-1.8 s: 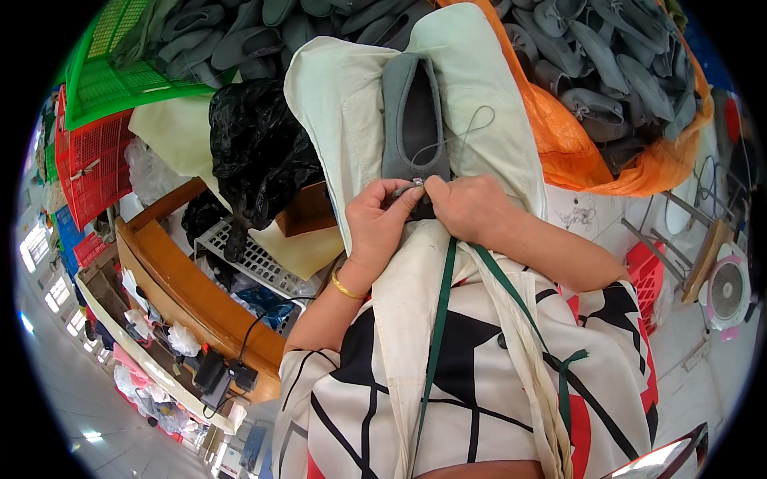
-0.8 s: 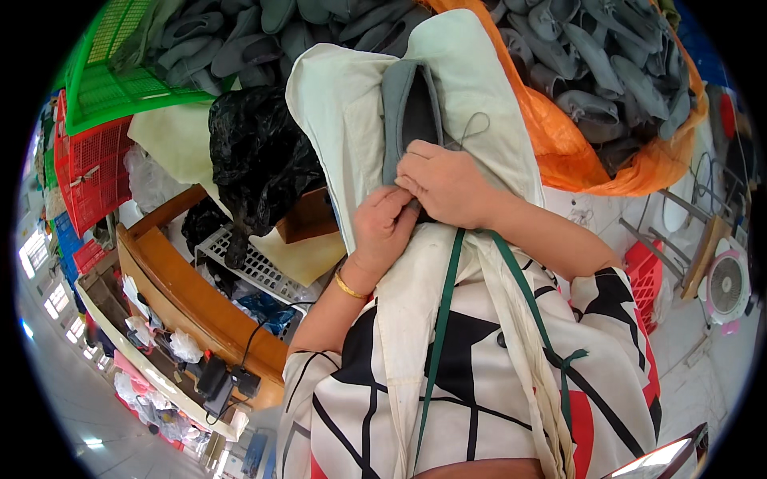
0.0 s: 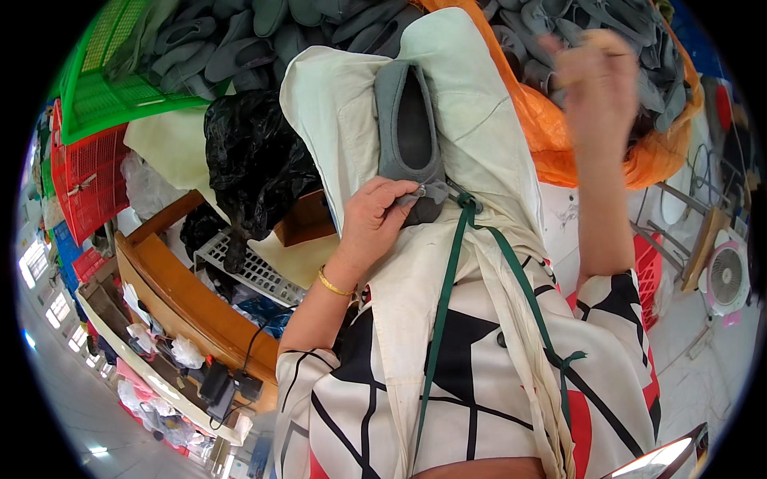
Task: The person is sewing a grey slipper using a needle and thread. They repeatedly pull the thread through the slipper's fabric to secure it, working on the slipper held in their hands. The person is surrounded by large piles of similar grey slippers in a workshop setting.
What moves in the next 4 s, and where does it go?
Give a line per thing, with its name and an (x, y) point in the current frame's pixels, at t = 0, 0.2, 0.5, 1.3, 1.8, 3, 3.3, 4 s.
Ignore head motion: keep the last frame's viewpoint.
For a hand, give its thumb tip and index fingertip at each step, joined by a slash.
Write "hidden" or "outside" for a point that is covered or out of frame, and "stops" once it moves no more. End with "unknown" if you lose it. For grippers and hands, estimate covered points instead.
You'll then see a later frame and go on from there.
grey slipper with bow: (410, 141) (410, 140) (409, 140) (408, 141) (399, 115) (371, 148) stops
needle with grey thread: (554, 54) (433, 136) (423, 158) (419, 116) (432, 126) hidden hidden (382, 136)
left hand: (410, 202)/(413, 186) (409, 201)/(411, 185) (407, 201)/(412, 186) (409, 198)/(392, 183) (376, 190)/(356, 180) (361, 151)/(344, 146) (363, 151)/(347, 139) (344, 136)/(353, 142)
right hand: (585, 53)/(583, 39) (455, 158)/(446, 151) (445, 176)/(443, 173) (417, 132)/(433, 136) (434, 129)/(446, 132) (376, 136)/(359, 117) (375, 136)/(358, 121) (391, 142)/(410, 132)

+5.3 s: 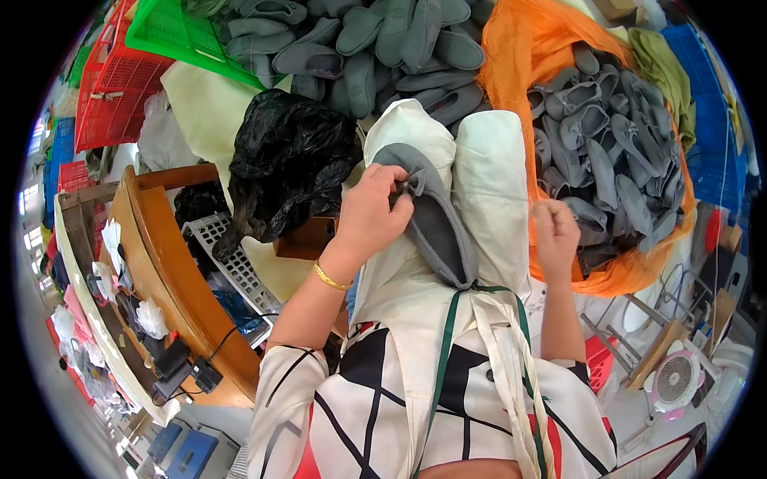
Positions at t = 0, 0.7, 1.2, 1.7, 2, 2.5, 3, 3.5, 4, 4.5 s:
needle with grey thread: (531, 201) (415, 187) (414, 190) (407, 188) (409, 190) (405, 187) (403, 177) (445, 121) (574, 123) (443, 146)
left hand: (412, 196)/(402, 182) (400, 182)/(395, 188) (401, 183)/(396, 185) (393, 180)/(395, 185) (394, 180)/(397, 183) (392, 180)/(398, 182) (396, 181)/(400, 181) (402, 179)/(402, 184) (400, 180)/(396, 186) (411, 197)/(405, 172)
right hand: (543, 209)/(536, 210) (433, 197)/(431, 194) (434, 200)/(430, 194) (419, 194)/(420, 189) (426, 196)/(425, 191) (421, 193)/(420, 189) (411, 181)/(416, 177) (445, 121)/(445, 124) (599, 123)/(594, 128) (444, 158)/(450, 156)

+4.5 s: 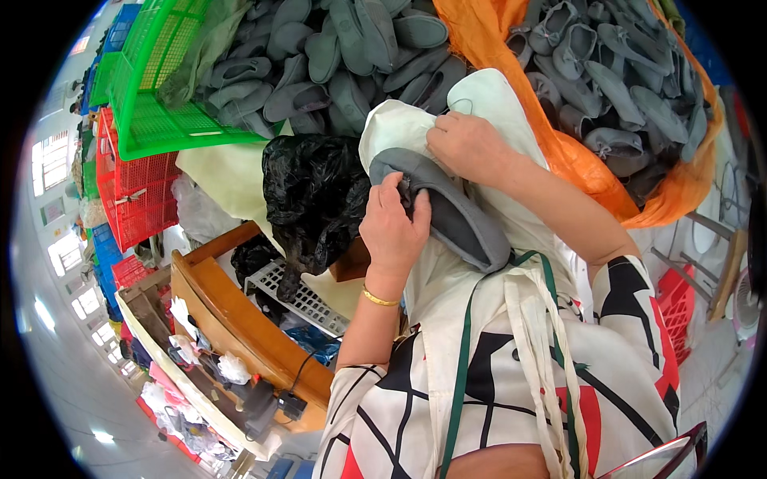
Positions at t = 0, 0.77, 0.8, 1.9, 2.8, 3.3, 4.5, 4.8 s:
grey slipper with bow: (443, 210) (445, 199) (442, 198) (466, 259) (462, 258) (468, 256) (473, 256) (474, 257)
needle with grey thread: (430, 134) (447, 185) (450, 186) (545, 260) (474, 222) (598, 193) (519, 214) (506, 246)
left hand: (419, 195)/(402, 174) (428, 169)/(425, 145) (429, 166)/(428, 142) (489, 223)/(482, 230) (471, 223)/(469, 230) (463, 218)/(461, 229) (472, 218)/(464, 213) (495, 231)/(488, 240)
right hand: (437, 145)/(441, 141) (480, 133)/(477, 166) (484, 134)/(481, 167) (542, 262)/(546, 257) (485, 228)/(484, 224) (606, 177)/(607, 187) (529, 217)/(533, 210) (510, 263)/(513, 255)

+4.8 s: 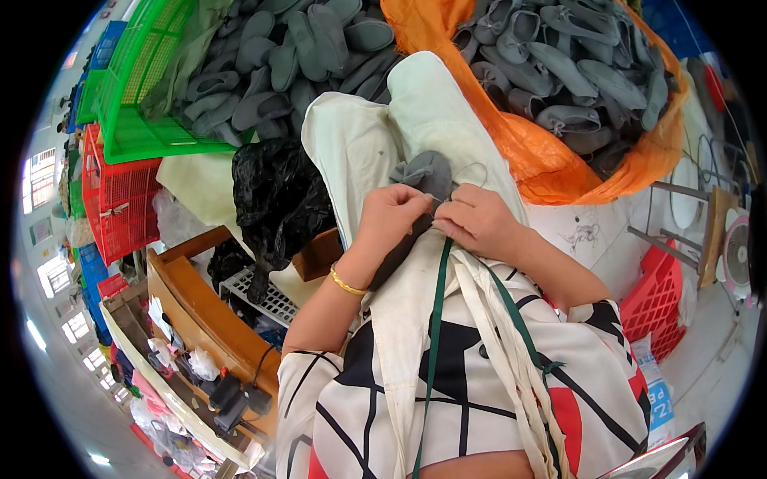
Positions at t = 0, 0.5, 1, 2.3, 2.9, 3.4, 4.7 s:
needle with grey thread: (435, 204) (415, 180) (439, 161) (527, 125) (457, 154) (452, 157) (464, 153)
dark thread snips: (447, 220) (447, 220) (447, 220) (447, 220) (444, 223) (452, 190) (439, 230)
left hand: (427, 194)/(424, 206) (412, 197)/(411, 202) (411, 192)/(411, 194) (410, 181)/(407, 181) (405, 171)/(403, 172) (411, 174)/(412, 175) (434, 162)/(418, 170)
right hand: (442, 220)/(444, 212) (432, 188)/(429, 184) (453, 146)/(449, 153) (539, 105)/(539, 110) (443, 217)/(462, 200) (443, 203)/(448, 187) (461, 195)/(460, 187)

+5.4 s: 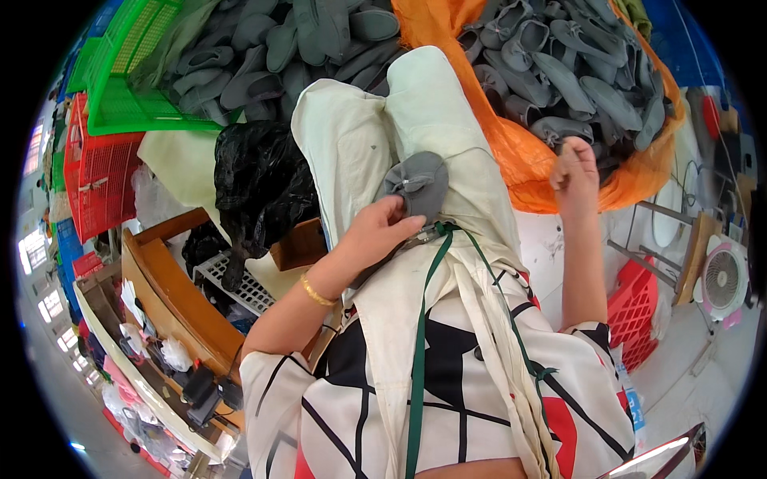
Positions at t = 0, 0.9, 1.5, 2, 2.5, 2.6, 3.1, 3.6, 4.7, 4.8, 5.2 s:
grey slipper with bow: (401, 210) (365, 218) (363, 230) (369, 224) (563, 57) (589, 34) hidden hidden hidden hidden hidden
needle with grey thread: (558, 146) (469, 163) (394, 181) (409, 173) (536, 106) (539, 122) (433, 163) hidden (411, 191) (403, 203) (400, 214)
small grey fabric bow: hidden hidden hidden hidden hidden hidden (398, 189) (379, 165) (389, 207) (395, 214) (393, 224)
left hand: (419, 217)/(414, 223) (401, 236)/(399, 230) (394, 233)/(398, 232) (392, 223)/(383, 234) (370, 169)/(370, 159) (379, 166)/(381, 158) (394, 162)/(386, 165) (359, 174)/(360, 182) (386, 212)/(386, 198) (385, 217)/(387, 203) (390, 227)/(386, 213)
right hand: (568, 148)/(566, 145) (397, 221)/(400, 203) (396, 209)/(402, 205) (409, 189)/(416, 174) (590, 108)/(566, 97) (573, 111)/(553, 108) (442, 165)/(438, 164) (406, 165)/(399, 169) (425, 190)/(418, 185) (424, 205)/(416, 201) (424, 217)/(411, 213)

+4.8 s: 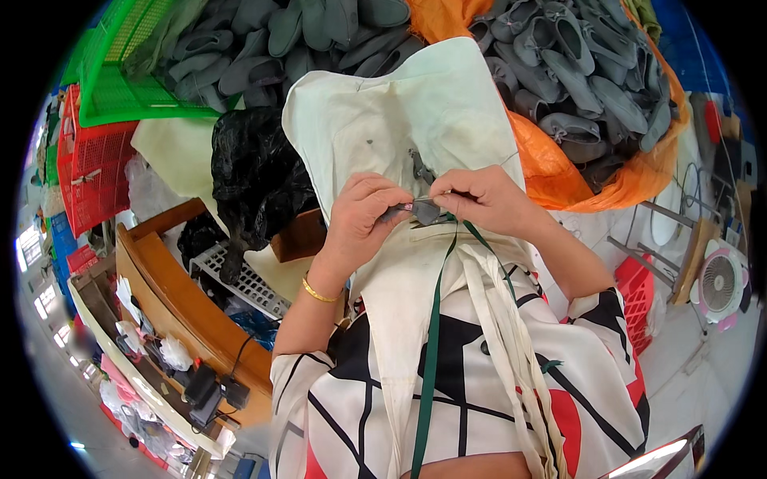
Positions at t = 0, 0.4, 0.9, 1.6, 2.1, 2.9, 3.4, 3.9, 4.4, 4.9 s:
needle with grey thread: (423, 199) (419, 210) (420, 220) (425, 225) (427, 225) (410, 210) (629, 119) (481, 125) (465, 115) hidden
small grey fabric bow: (413, 211) (413, 221) (414, 230) (418, 237) (421, 239) (411, 209) (399, 186) (415, 177) (458, 109) (483, 111)
left hand: (403, 213)/(407, 198) (409, 223)/(407, 209) (411, 234)/(411, 219) (416, 243)/(417, 229) (420, 243)/(421, 230) (416, 214)/(411, 203) (392, 192)/(388, 185) (410, 181)/(408, 174) (328, 60)/(332, 55) (370, 121)/(374, 118)
right hand: (445, 202)/(437, 197) (444, 215)/(431, 210) (436, 219)/(426, 219) (442, 226)/(432, 228) (436, 233)/(430, 225) (414, 234)/(419, 228) (659, 105)/(658, 113) (454, 164)/(453, 141) (472, 117)/(470, 108) (493, 109)/(487, 101)

